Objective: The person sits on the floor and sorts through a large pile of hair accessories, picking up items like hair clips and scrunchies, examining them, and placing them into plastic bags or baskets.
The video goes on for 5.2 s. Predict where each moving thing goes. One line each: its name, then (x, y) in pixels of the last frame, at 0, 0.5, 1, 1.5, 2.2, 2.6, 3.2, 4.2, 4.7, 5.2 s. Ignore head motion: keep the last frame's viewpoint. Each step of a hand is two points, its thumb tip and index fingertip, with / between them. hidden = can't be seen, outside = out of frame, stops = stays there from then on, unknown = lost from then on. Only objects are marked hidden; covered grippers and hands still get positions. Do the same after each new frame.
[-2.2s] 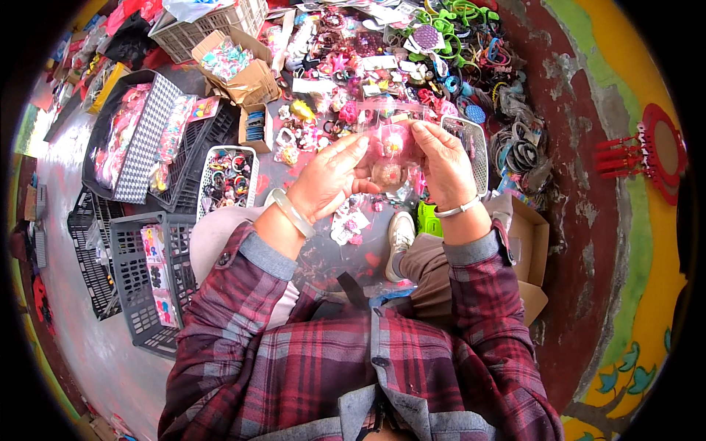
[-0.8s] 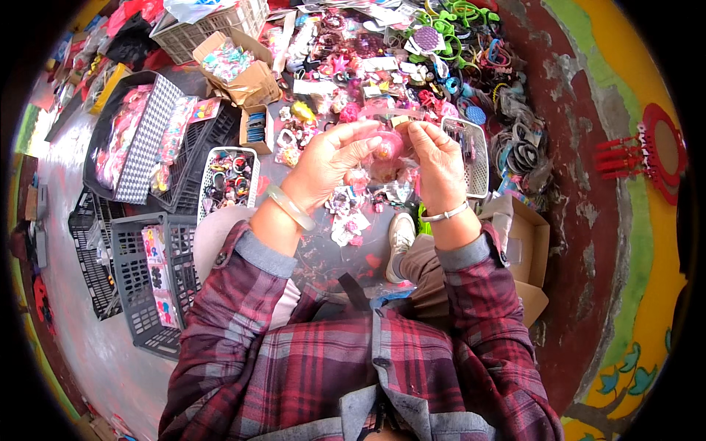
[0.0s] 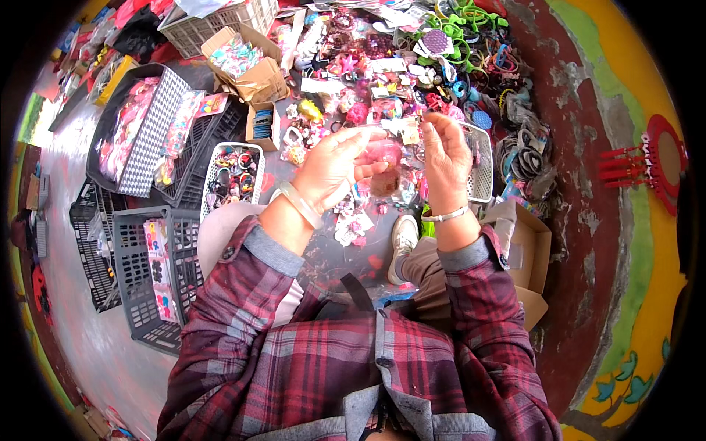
clear plastic bag with pink and beige flower hair accessories: (385, 163) (382, 178) (381, 179) (379, 174) (380, 175) (373, 157) (372, 156) (387, 165) (391, 174) (390, 171)
left hand: (363, 131)/(381, 133) (381, 158)/(398, 162) (384, 163)/(396, 165) (374, 154)/(391, 150) (379, 159)/(394, 158) (350, 135)/(366, 129) (346, 132)/(362, 128) (353, 132)/(370, 135) (364, 142)/(374, 136) (357, 140)/(371, 133)
right hand: (424, 127)/(419, 125) (392, 162)/(390, 151) (388, 168)/(393, 161) (412, 144)/(413, 141) (402, 146)/(406, 148) (508, 118)/(505, 117) (450, 147)/(444, 135) (418, 138)/(410, 139) (419, 136)/(410, 136) (420, 138)/(412, 127)

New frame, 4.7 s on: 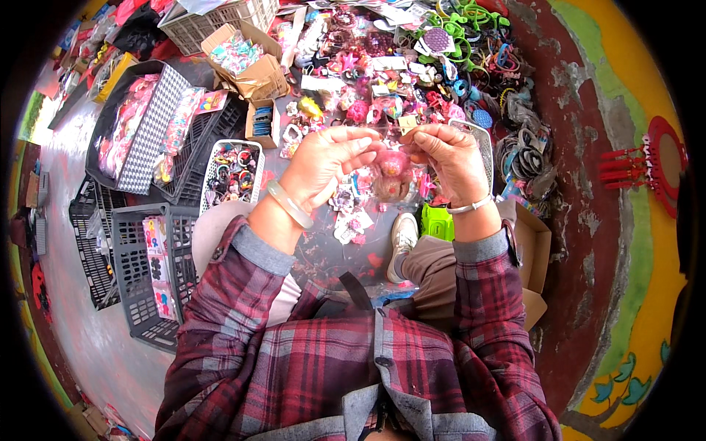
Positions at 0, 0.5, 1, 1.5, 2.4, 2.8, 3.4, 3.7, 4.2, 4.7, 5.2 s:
clear plastic bag with pink and beige flower hair accessories: (392, 172) (390, 169) (390, 159) (390, 159) (381, 165) (379, 168) (380, 172) (382, 176) (378, 174) (386, 188) (389, 187)
left hand: (364, 139)/(375, 134) (357, 138)/(372, 131) (355, 135)/(370, 131) (352, 134)/(367, 131) (377, 155)/(385, 138) (372, 142)/(377, 129) (386, 160)/(387, 140) (386, 161)/(387, 156) (370, 135)/(375, 147) (385, 167)/(389, 163) (382, 156)/(386, 158)
right hand: (420, 134)/(411, 133) (421, 136)/(413, 125) (427, 135)/(421, 133) (424, 140)/(418, 138) (394, 160)/(392, 150) (395, 159)/(395, 157) (399, 157)/(399, 157) (397, 156)/(397, 159) (401, 155)/(400, 153) (401, 165)/(406, 160) (411, 162)/(420, 160)

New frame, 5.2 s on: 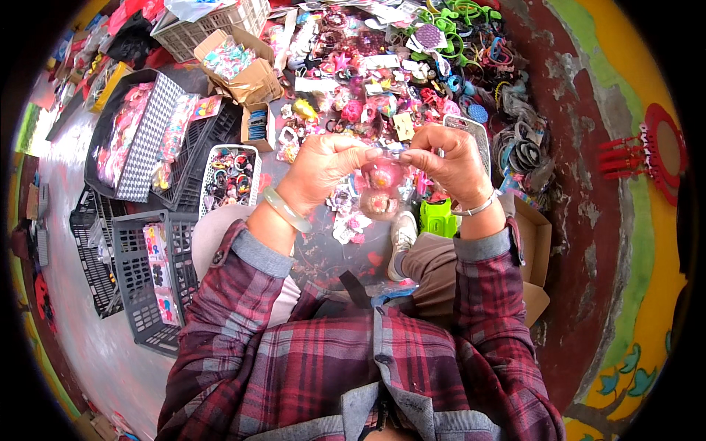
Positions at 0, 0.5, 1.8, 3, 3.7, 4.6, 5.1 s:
clear plastic bag with pink and beige flower hair accessories: (382, 185) (360, 147) (368, 143) (385, 125) (393, 120) (395, 121) (378, 127)
left hand: (373, 155)/(378, 157) (326, 114)/(344, 115) (351, 134)/(360, 125) (350, 133)/(360, 130) (359, 143)/(363, 138) (357, 136)/(361, 135) (339, 124)/(339, 131)
right hand: (403, 160)/(412, 157) (441, 116)/(431, 119) (400, 136)/(390, 135) (429, 118)/(417, 118) (434, 119)/(421, 114) (439, 117)/(425, 112) (425, 122)/(411, 118)

